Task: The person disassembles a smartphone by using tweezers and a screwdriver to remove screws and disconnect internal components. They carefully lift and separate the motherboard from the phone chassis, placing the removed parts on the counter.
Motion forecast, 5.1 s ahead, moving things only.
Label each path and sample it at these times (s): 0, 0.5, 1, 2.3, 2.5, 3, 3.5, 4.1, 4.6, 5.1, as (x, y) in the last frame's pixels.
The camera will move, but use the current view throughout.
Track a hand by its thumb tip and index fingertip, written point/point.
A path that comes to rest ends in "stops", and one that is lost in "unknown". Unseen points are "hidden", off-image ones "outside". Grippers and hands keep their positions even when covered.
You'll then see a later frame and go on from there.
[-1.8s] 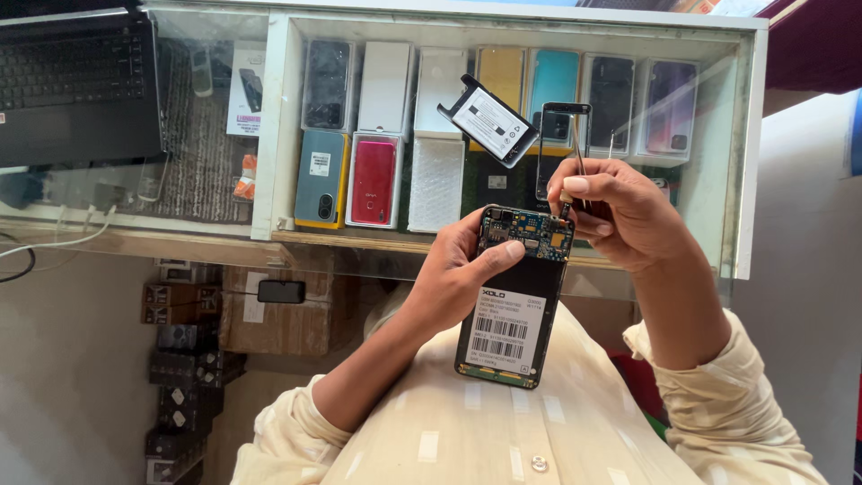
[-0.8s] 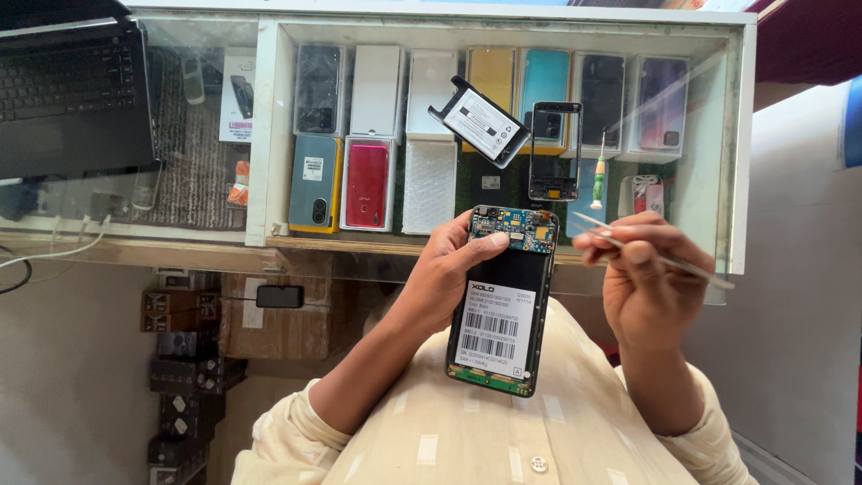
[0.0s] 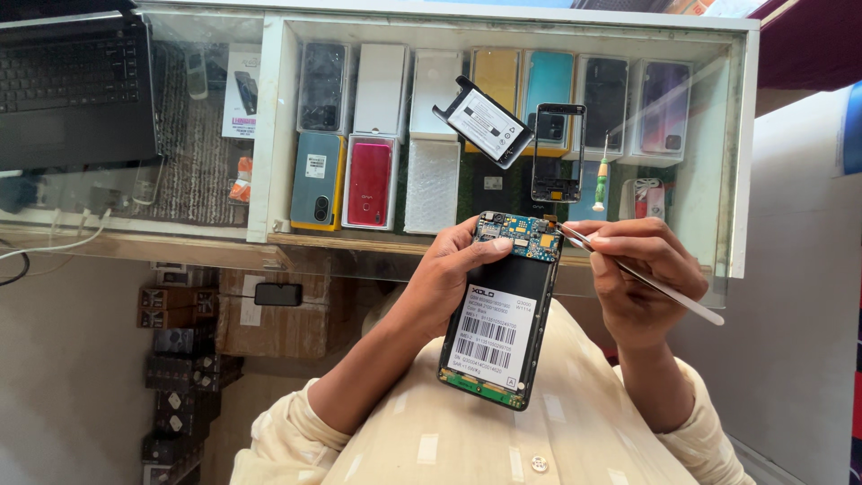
opened XOLO smartphone: (500, 309) (500, 310) (497, 311) (503, 305) (512, 303) (513, 299) (512, 297) (513, 297) (501, 282) (498, 280)
metal tweezers: (641, 276) (641, 272) (642, 267) (635, 256) (645, 254) (630, 260) (614, 257) (622, 250) (653, 249) (637, 228)
left hand: (506, 241)/(520, 234) (507, 242)/(518, 236) (504, 243)/(516, 235) (508, 241)/(515, 237) (513, 240)/(521, 235) (512, 241)/(519, 233) (510, 239)/(519, 229) (508, 239)/(520, 226) (491, 226)/(503, 215) (488, 226)/(502, 216)
right hand: (598, 241)/(598, 239) (594, 243)/(596, 239) (594, 239)/(596, 236) (584, 235)/(585, 232) (601, 235)/(602, 226) (598, 240)/(597, 231) (587, 238)/(591, 239) (602, 243)/(600, 240) (639, 236)/(605, 222) (647, 216)/(585, 216)

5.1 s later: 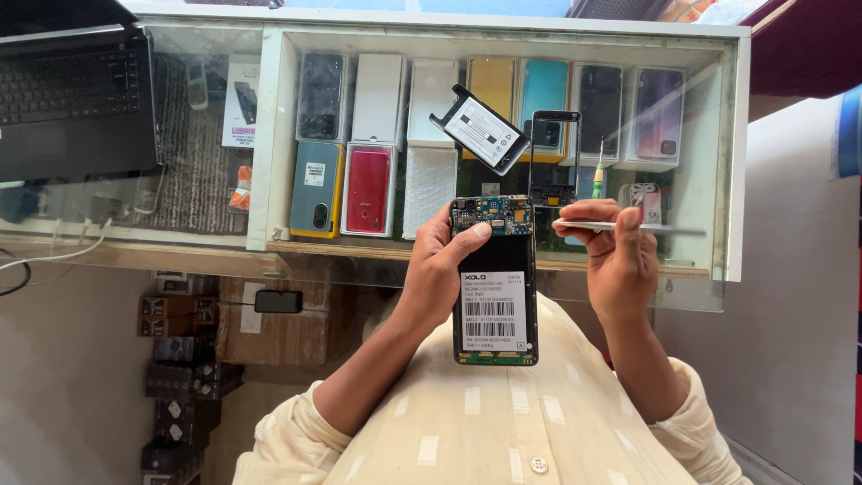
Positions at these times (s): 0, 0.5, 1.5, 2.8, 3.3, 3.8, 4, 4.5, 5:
opened XOLO smartphone: (494, 280) (500, 292) (496, 300) (496, 310) stops
metal tweezers: (630, 228) (649, 224) (625, 232) (642, 233) (639, 214) (638, 225) (649, 229) (641, 222) (644, 233)
left hand: (484, 227)/(497, 217) (497, 234)/(508, 226) (524, 225)/(502, 219) (538, 208)/(516, 235) (537, 206)/(519, 228) (538, 205)/(517, 228) (542, 207)/(519, 232) (539, 213)/(523, 232) (540, 215)/(524, 233)
right hand: (640, 216)/(580, 216) (603, 227)/(606, 214) (584, 236)/(576, 220) (582, 228)/(587, 218) (583, 214)/(583, 210) (590, 219)/(588, 210) (599, 220)/(595, 212) (587, 219)/(587, 213) (590, 228)/(592, 218)

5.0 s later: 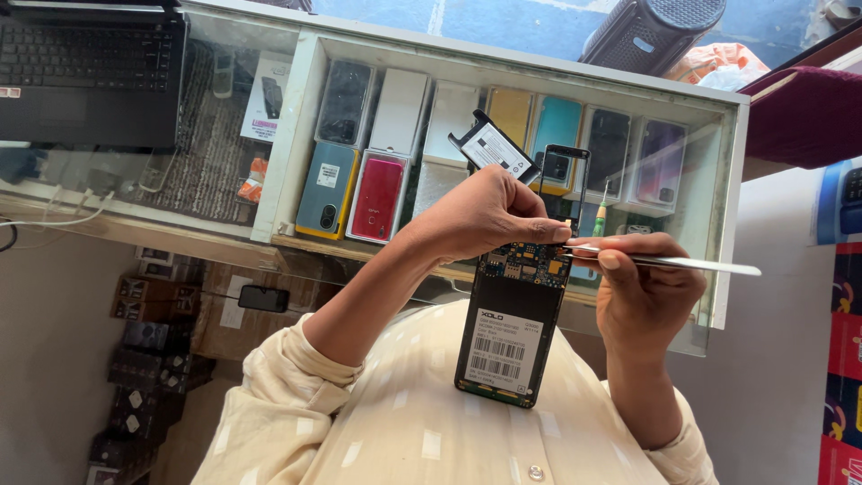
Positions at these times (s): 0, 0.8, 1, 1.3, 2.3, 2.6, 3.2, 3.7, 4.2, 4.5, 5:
metal tweezers: (660, 260) (644, 244) (643, 245) (647, 253) (651, 259) (646, 259) (643, 265) (653, 264) (652, 262) stops
right hand: (610, 250)/(612, 241) (600, 246)/(597, 241) (603, 246)/(598, 240) (603, 248)/(602, 239) (608, 250)/(610, 237) (594, 249)/(602, 244) (592, 252)/(601, 234) (606, 249)/(611, 237) stops

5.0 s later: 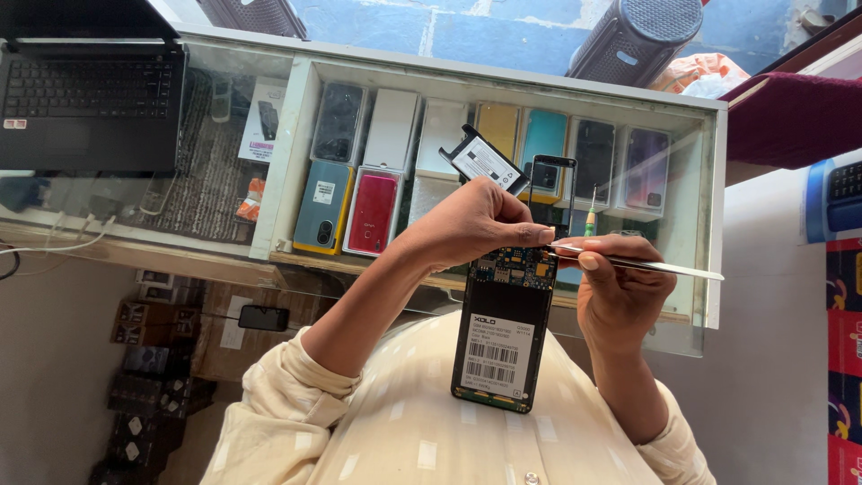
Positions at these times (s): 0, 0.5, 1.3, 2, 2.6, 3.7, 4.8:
opened XOLO smartphone: (504, 327) (505, 329) (506, 327) (506, 323) (519, 318) (464, 261) (480, 259)
metal tweezers: (637, 263) (636, 259) (635, 253) (647, 240) (630, 239) (538, 250) hidden
green and yellow screwdriver: (591, 221) (591, 221) (591, 221) (591, 221) (591, 221) (591, 221) (536, 229)
left hand: (549, 234)/(538, 249) (551, 237)/(538, 254) (550, 246)/(533, 257) (526, 207)/(536, 243) (453, 217)/(569, 253) (412, 196)/(486, 195) (448, 195)/(503, 199)
right hand: (589, 255)/(595, 244) (596, 254)/(596, 241) (596, 243)/(594, 234) (612, 243)/(583, 247) (583, 250)/(581, 246) (540, 259)/(545, 249) (536, 237)/(546, 222)

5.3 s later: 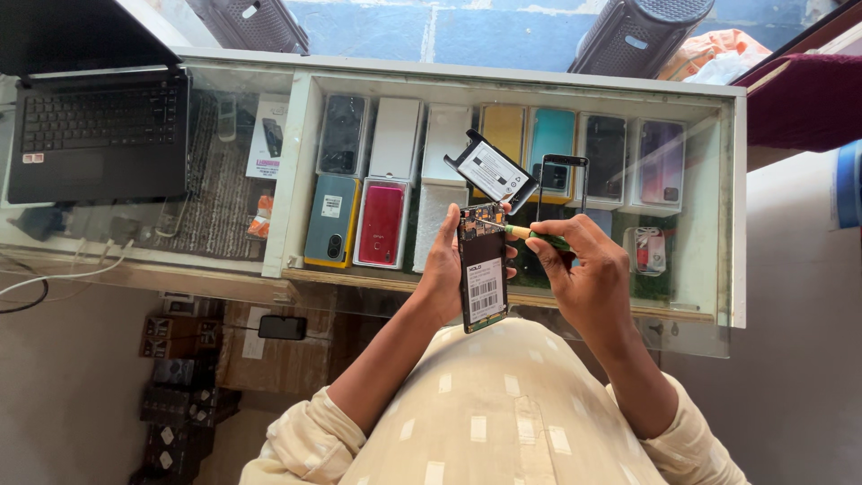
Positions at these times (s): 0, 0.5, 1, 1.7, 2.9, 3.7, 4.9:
left hand: (449, 206)/(504, 208) (452, 206)/(504, 208) (453, 205)/(504, 208) (468, 216)/(506, 217) (469, 217)/(508, 225) (470, 218)/(506, 229) (463, 210)/(501, 225)
right hand: (530, 240)/(536, 227) (532, 238)/(541, 227) (532, 238)/(541, 226) (525, 242)/(540, 234) (538, 246)/(533, 232) (532, 244)/(549, 214) (532, 245)/(541, 228)

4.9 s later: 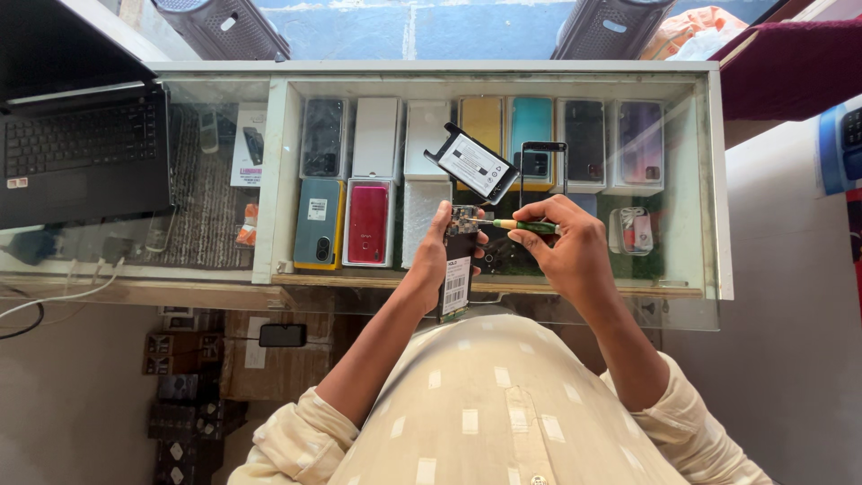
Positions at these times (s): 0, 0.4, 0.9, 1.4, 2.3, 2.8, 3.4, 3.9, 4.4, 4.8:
opened XOLO smartphone: (458, 263) (455, 263) (467, 261) (464, 259) (429, 255) (448, 256) (478, 275) stops
green and yellow screwdriver: (516, 225) (518, 230) (495, 216) (494, 212) (512, 211) (581, 209) (565, 210) stops
left hand: (444, 203)/(484, 216) (428, 201)/(485, 220) (455, 207)/(486, 223) (461, 207)/(489, 220) (387, 205)/(442, 208) (405, 202)/(471, 208) (440, 212)/(498, 222) (449, 210)/(503, 229) (453, 208)/(508, 228) (455, 207)/(512, 229)
right hand: (513, 233)/(521, 216) (527, 227)/(522, 213) (482, 222)/(481, 217) (476, 219)/(483, 215) (508, 209)/(509, 202) (569, 201)/(579, 194) (474, 260)/(469, 213) (478, 249)/(475, 218) (476, 249)/(475, 221) (479, 247)/(481, 216)

